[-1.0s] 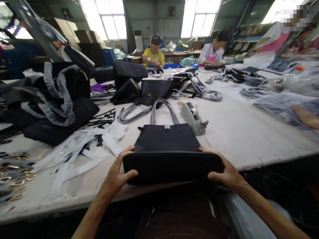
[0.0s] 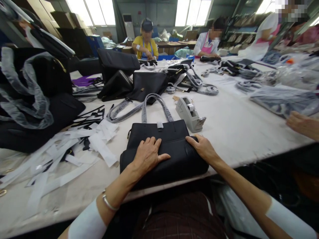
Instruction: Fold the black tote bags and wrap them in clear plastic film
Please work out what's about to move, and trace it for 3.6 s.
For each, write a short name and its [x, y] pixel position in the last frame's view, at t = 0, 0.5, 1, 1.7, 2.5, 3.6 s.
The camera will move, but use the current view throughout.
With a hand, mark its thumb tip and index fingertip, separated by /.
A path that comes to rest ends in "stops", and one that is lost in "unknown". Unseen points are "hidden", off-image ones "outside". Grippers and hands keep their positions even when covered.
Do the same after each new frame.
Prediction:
left hand: [170, 155]/[161, 141] [168, 152]/[157, 144] [162, 148]/[158, 144] [133, 146]/[132, 147] [137, 140]/[134, 129] [155, 150]/[154, 137]
right hand: [188, 138]/[189, 141] [181, 151]/[188, 133] [156, 164]/[158, 140] [159, 160]/[162, 139] [151, 166]/[148, 147] [159, 154]/[158, 135]

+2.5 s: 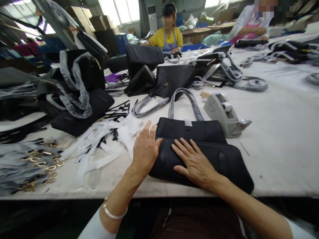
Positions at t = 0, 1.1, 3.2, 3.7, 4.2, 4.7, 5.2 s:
black tote bag with wrapped handles: [195, 154] [188, 154] [186, 150] stops
left hand: [162, 138]/[159, 126] [179, 150]/[178, 136] unknown
right hand: [175, 166]/[171, 146] [185, 155]/[184, 134] outside outside outside [288, 238]/outside [268, 229]/[274, 227]

